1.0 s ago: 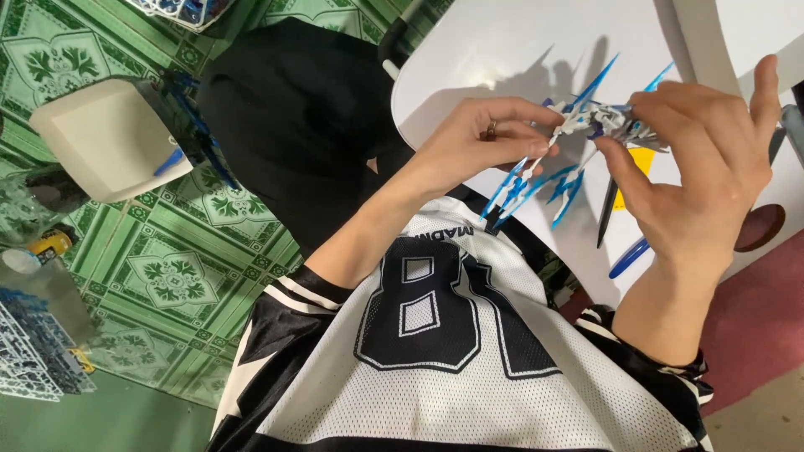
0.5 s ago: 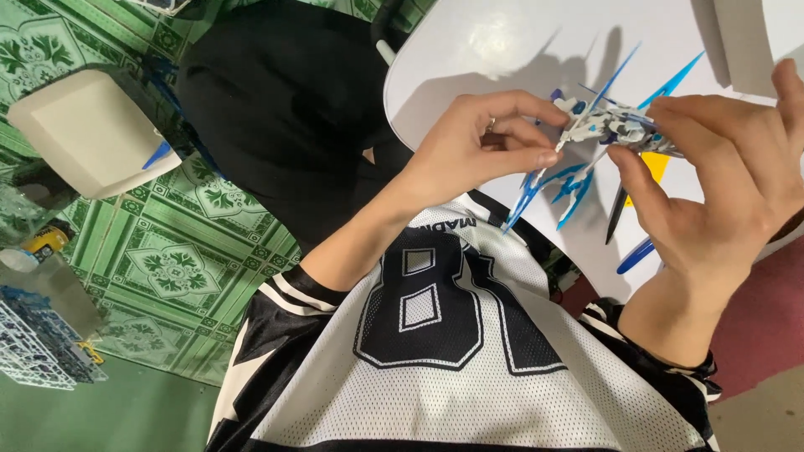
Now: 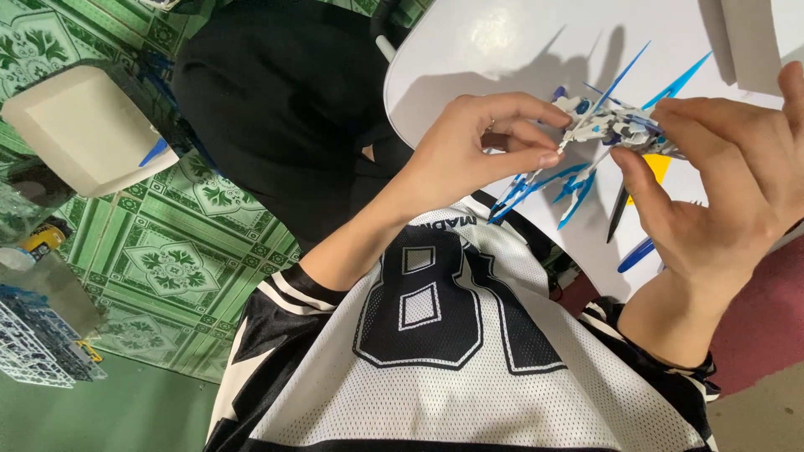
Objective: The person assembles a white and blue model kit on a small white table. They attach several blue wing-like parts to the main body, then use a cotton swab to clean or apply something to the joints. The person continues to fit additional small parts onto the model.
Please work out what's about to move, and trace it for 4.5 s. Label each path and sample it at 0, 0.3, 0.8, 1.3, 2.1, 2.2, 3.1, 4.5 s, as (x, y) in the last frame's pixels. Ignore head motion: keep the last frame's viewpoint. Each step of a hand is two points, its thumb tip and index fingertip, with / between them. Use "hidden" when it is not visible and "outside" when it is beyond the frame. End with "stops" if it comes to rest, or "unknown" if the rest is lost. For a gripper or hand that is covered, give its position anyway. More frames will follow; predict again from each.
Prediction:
white and blue winged robot model: (612, 127) (610, 129) (607, 132) (606, 134) (608, 150) (607, 151) (607, 145) (606, 138)
left hand: (554, 162)/(563, 124) (551, 160)/(563, 125) (548, 161)/(563, 128) (548, 161)/(558, 134) (549, 172)/(555, 149) (547, 173)/(555, 153) (543, 162)/(551, 147) (549, 148)/(556, 142)
right hand: (614, 133)/(655, 115) (614, 137)/(652, 122) (608, 139)/(646, 123) (608, 169)/(647, 131) (628, 126)/(601, 119) (612, 126)/(595, 124) (609, 122)/(592, 119) (609, 114)/(596, 108)

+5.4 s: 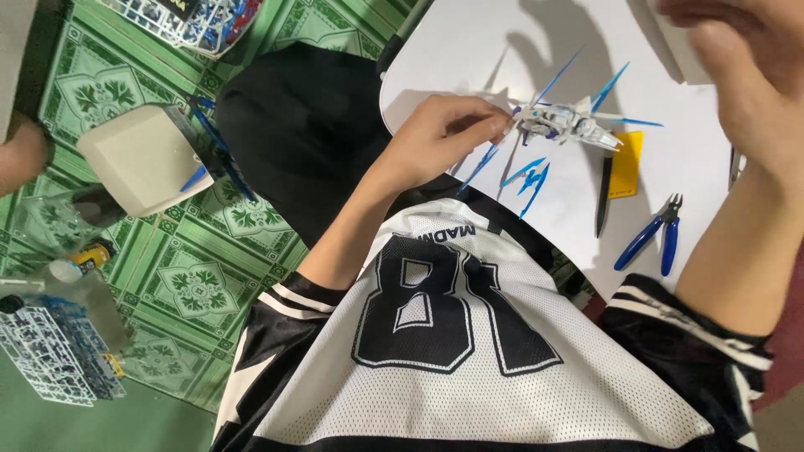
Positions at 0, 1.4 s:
left hand: (501, 127)/(510, 130) (526, 148)/(544, 49)
right hand: (693, 28)/outside (570, 135)/(591, 92)

